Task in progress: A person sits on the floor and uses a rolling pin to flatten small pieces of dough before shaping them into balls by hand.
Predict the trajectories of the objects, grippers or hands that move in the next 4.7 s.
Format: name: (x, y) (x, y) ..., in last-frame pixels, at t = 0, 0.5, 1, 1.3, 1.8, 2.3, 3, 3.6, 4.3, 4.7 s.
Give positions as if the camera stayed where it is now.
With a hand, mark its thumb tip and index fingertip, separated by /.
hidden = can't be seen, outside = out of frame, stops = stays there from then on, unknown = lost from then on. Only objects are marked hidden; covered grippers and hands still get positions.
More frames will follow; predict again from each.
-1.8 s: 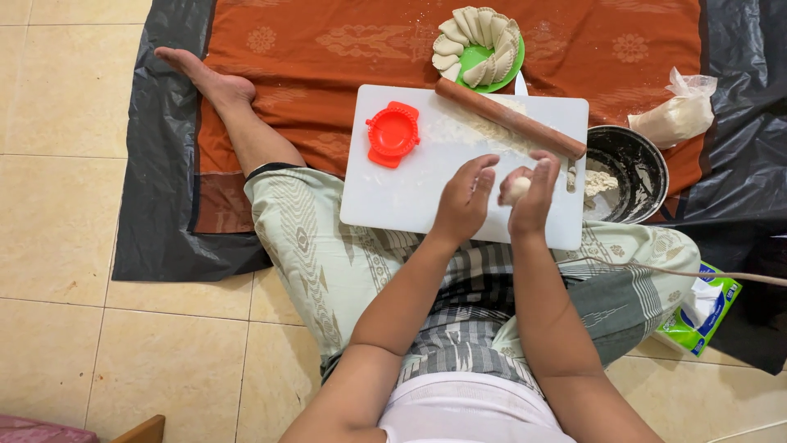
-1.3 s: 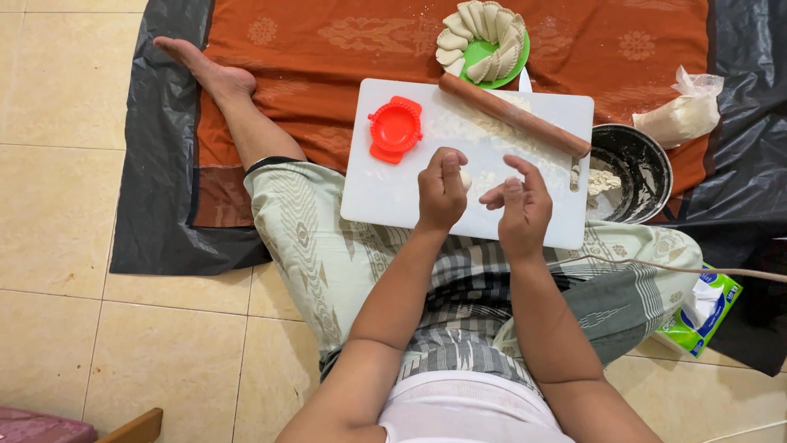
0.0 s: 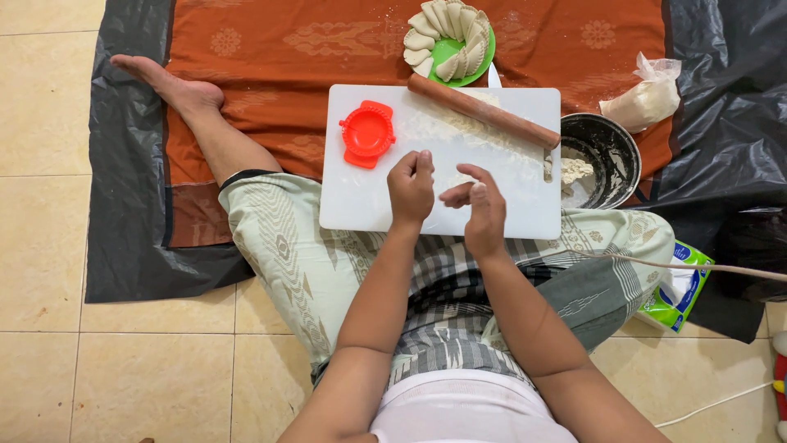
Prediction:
small white dough ball: hidden hidden (501, 190) (484, 175) hidden hidden hidden hidden hidden hidden
left hand: (424, 152)/(431, 176) (451, 154)/(454, 160) (455, 160)/(463, 157) (477, 170)/(475, 154) (444, 158)/(446, 184) (461, 157)/(470, 160) (431, 161)/(440, 163) (482, 169)/(465, 164) (453, 163)/(459, 161) (421, 160)/(436, 167)
right hand: (483, 185)/(459, 167) (482, 177)/(459, 183) (477, 175)/(494, 176) (517, 168)/(505, 150) (487, 194)/(472, 166) (488, 182)/(486, 163) (499, 196)/(470, 153) (483, 181)/(466, 173) (497, 179)/(497, 178) (468, 199)/(469, 157)

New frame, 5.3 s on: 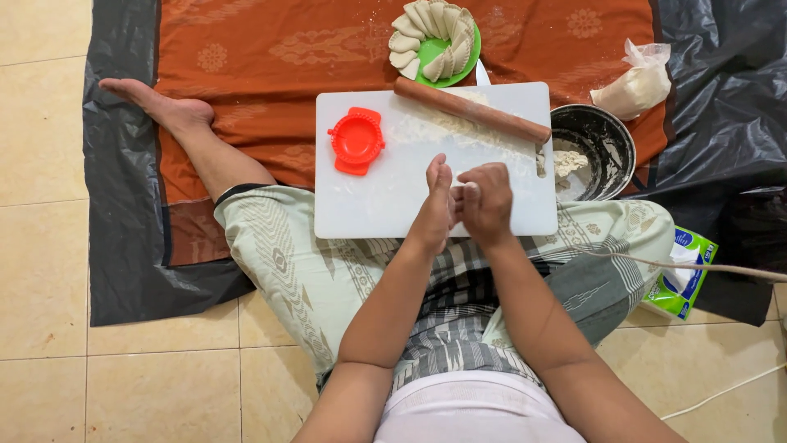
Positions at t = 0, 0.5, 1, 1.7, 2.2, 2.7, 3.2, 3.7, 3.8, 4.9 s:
small white dough ball: hidden (495, 192) (422, 187) (479, 194) (459, 194) (438, 193) (487, 184) (480, 179) (466, 177) (484, 188)
left hand: (442, 163)/(444, 154) (467, 174)/(466, 156) (402, 161)/(424, 172) (466, 175)/(459, 160) (467, 173)/(464, 158) (415, 159)/(438, 185) (445, 171)/(462, 155) (471, 176)/(480, 151) (458, 173)/(467, 153) (444, 161)/(454, 153)
right hand: (470, 190)/(458, 180) (531, 163)/(505, 157) (475, 189)/(451, 177) (464, 177)/(475, 171) (494, 166)/(480, 145) (463, 205)/(448, 171) (466, 168)/(477, 169) (504, 165)/(503, 145) (485, 174)/(490, 148) (461, 170)/(472, 181)

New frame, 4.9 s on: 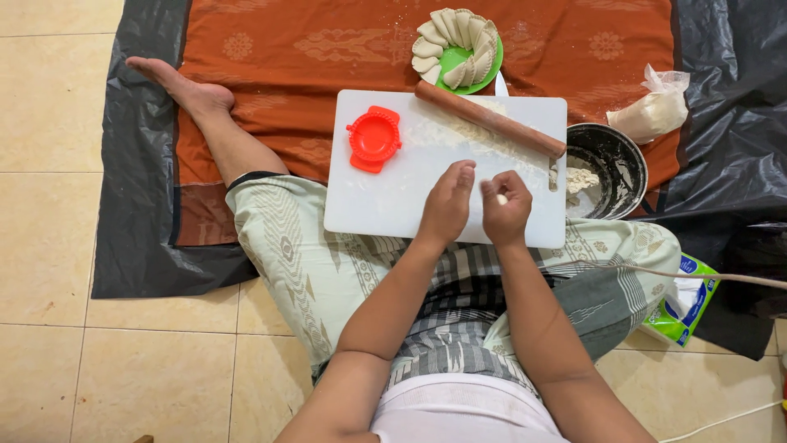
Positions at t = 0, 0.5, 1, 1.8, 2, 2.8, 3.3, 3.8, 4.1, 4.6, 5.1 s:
small white dough ball: (502, 198) (485, 195) (467, 192) hidden hidden hidden (499, 193) (493, 190) (492, 189) (491, 189) (429, 182)
left hand: (468, 166)/(476, 161) (443, 163)/(452, 185) (460, 164)/(460, 168) (481, 178)/(477, 159) (435, 161)/(446, 179) (475, 171)/(462, 167) (464, 165)/(467, 162) (450, 168)/(456, 171) (454, 168)/(458, 171) (456, 171)/(458, 170) (439, 165)/(445, 176)
right hand: (481, 179)/(490, 191) (499, 188)/(472, 174) (474, 187)/(469, 194) (512, 185)/(493, 163) (483, 191)/(469, 170) (477, 176)/(474, 199) (479, 179)/(492, 181) (470, 182)/(486, 174) (470, 182)/(486, 174) (469, 181)/(484, 173) (481, 203)/(471, 161)

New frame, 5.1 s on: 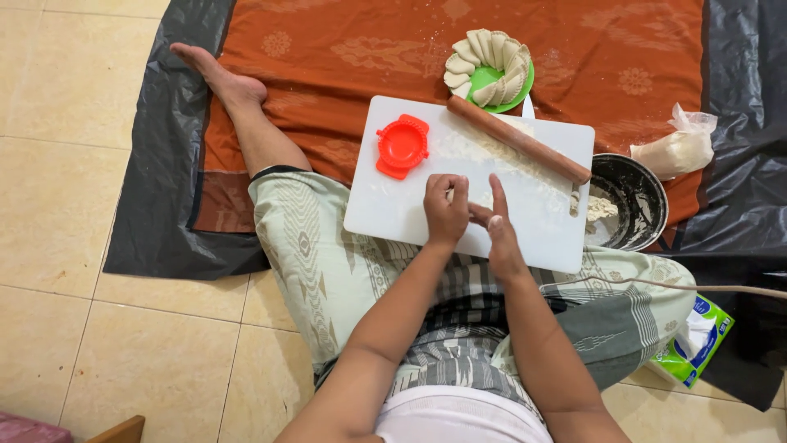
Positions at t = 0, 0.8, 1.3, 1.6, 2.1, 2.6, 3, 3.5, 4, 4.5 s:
small white dough ball: (450, 194) hidden hidden hidden (496, 214) (523, 217) (506, 215) (482, 213) (477, 206) (471, 199)
left hand: (462, 178)/(466, 190) (510, 195)/(489, 184) (496, 197)/(496, 182) (456, 184)/(468, 194) (487, 182)/(486, 185) (490, 183)/(495, 184) (469, 187)/(476, 187) (464, 181)/(484, 183) (491, 187)/(493, 182) (459, 188)/(475, 178)
right hand: (502, 219)/(493, 178) (510, 192)/(498, 198) (525, 189)/(529, 190) (518, 226)/(497, 182) (511, 211)/(489, 198) (503, 199)/(521, 205) (519, 207)/(503, 177) (497, 219)/(477, 191) (520, 203)/(525, 202) (535, 216)/(504, 177)

